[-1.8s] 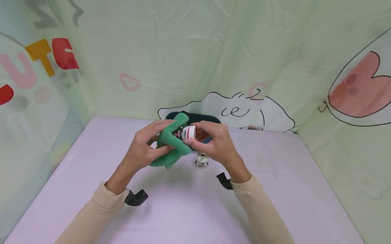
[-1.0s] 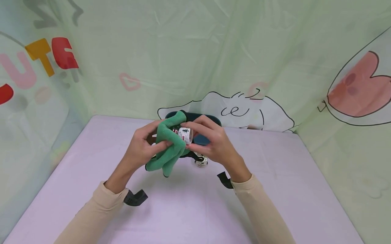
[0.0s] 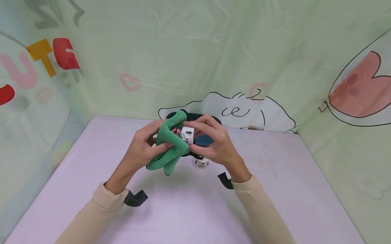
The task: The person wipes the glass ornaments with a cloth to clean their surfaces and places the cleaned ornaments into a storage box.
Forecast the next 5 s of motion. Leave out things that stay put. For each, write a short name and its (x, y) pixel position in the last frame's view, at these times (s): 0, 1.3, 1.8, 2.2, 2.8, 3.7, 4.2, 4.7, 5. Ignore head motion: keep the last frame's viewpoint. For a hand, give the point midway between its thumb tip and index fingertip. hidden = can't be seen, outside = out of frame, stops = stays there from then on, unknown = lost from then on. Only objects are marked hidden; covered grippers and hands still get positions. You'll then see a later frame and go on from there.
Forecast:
green cleaning cloth: (168, 144) (173, 144) (171, 140) stops
snow globe with red Santa figure: (183, 134) (187, 126) (188, 128) (190, 132) (188, 130) (187, 128) stops
right hand: (196, 135) (194, 127) (196, 125) (198, 131) (196, 131) (197, 130) (196, 132) (195, 131) (194, 129)

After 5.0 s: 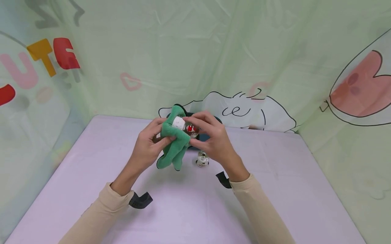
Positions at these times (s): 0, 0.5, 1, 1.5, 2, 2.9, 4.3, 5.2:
green cleaning cloth: (174, 139) (174, 139) (173, 138) (172, 138) (172, 137) (171, 138) (170, 137) (166, 143)

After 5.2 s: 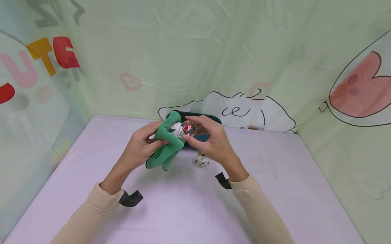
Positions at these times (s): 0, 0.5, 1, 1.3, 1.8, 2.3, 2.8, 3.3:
green cleaning cloth: (166, 142) (165, 147) (163, 149) (161, 149) (156, 150) (149, 152) (141, 154) (136, 156)
left hand: (179, 133) (180, 137) (177, 139) (173, 138) (167, 139) (159, 141) (151, 143) (146, 145)
right hand: (195, 128) (194, 128) (193, 130) (193, 129) (191, 125) (189, 121) stops

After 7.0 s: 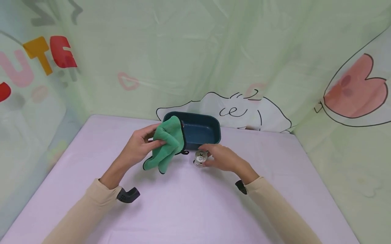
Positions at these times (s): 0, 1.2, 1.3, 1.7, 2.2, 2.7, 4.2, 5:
green cleaning cloth: (167, 144) (176, 140) (177, 141) (179, 143) (179, 143) (177, 139) stops
snow globe with white figure: (200, 158) (200, 140) (199, 141) (197, 137) (194, 132) (190, 125) stops
left hand: (175, 134) (187, 131) (188, 131) (191, 132) (191, 130) (185, 127) stops
right hand: (210, 158) (207, 140) (205, 139) (198, 137) (198, 132) stops

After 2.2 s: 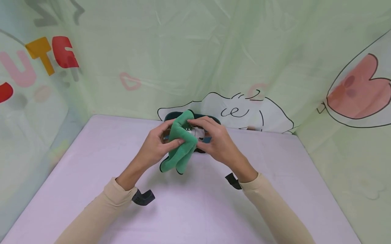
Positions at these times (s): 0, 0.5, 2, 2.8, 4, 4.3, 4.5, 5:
green cleaning cloth: (180, 143) (177, 139) (179, 137) (178, 137) (179, 139) (179, 134) stops
snow globe with white figure: (195, 132) (191, 126) (191, 127) (189, 127) (193, 129) (192, 126) stops

